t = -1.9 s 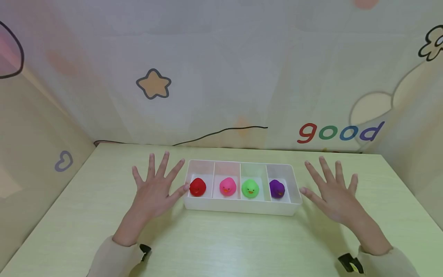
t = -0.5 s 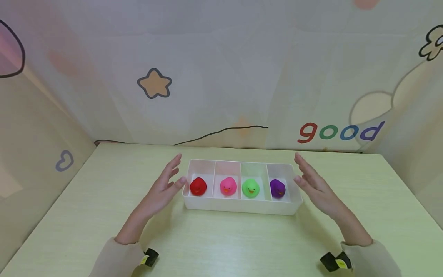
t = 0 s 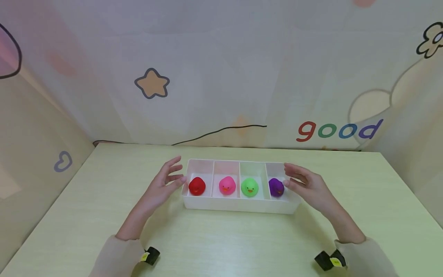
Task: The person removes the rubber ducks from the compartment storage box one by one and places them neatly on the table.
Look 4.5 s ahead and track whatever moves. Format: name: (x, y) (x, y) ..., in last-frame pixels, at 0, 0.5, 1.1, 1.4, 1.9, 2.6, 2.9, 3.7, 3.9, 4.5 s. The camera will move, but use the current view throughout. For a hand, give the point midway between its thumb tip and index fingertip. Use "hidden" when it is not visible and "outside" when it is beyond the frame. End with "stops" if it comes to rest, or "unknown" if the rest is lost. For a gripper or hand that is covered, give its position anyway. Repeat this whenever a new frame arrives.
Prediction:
purple rubber duck: (276, 188) (276, 188) (275, 187) (275, 187) (275, 184) (286, 176) (295, 178) (317, 200) (318, 207) (311, 219)
left hand: (189, 166) (194, 174) (195, 177) stops
right hand: (282, 170) (274, 175) (270, 184) (270, 186) (272, 184) (285, 177) (294, 178) (315, 199) (315, 205) (308, 216)

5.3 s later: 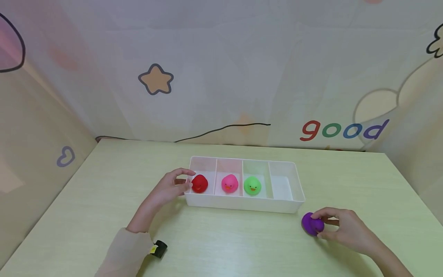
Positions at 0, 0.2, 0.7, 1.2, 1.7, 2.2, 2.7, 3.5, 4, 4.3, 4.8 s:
green rubber duck: (252, 185) (252, 185) (252, 185) (252, 185) (252, 185) (252, 185) (252, 185) (250, 185) (257, 180) (269, 181) (297, 189)
right hand: (310, 221) (310, 222) (308, 213) (291, 198) (270, 181) (256, 176) (250, 177) (248, 180) (256, 176) (268, 178) (295, 187)

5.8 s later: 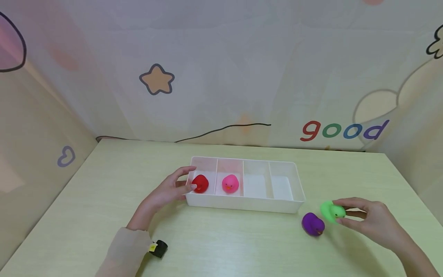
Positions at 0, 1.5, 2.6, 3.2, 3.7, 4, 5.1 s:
green rubber duck: (332, 212) (336, 227) stops
right hand: (330, 207) (332, 223) (293, 195) (258, 182) (237, 175) (230, 173) (231, 183)

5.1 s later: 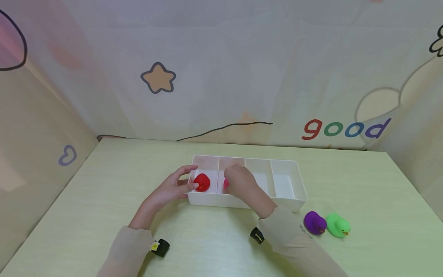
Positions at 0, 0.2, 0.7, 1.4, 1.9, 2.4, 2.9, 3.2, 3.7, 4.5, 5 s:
pink rubber duck: (227, 183) (227, 183) (232, 176) (270, 182) (311, 190) (347, 202) (362, 217) (362, 223) (360, 226) stops
right hand: (233, 182) (232, 182) (231, 173) (269, 178) (309, 185) (344, 197) (356, 211) (355, 217) (352, 220) (351, 218) (347, 204)

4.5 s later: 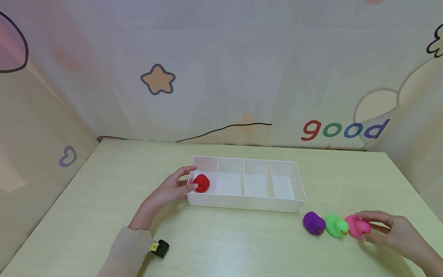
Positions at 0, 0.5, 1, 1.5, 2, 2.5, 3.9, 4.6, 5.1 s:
right hand: (350, 218) (346, 204) (307, 189) (264, 181) (228, 173) (207, 172) (198, 183) (198, 183) (198, 180)

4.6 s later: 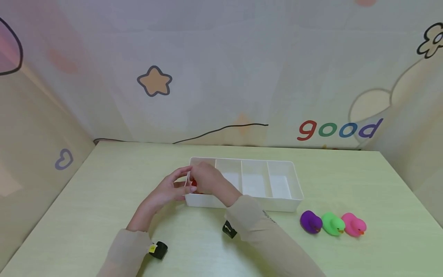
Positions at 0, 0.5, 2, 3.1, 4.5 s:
red rubber duck: (195, 184) (196, 178) (264, 194) (342, 205) (378, 224)
right hand: (195, 184) (196, 181) (265, 192) (340, 201) (370, 219)

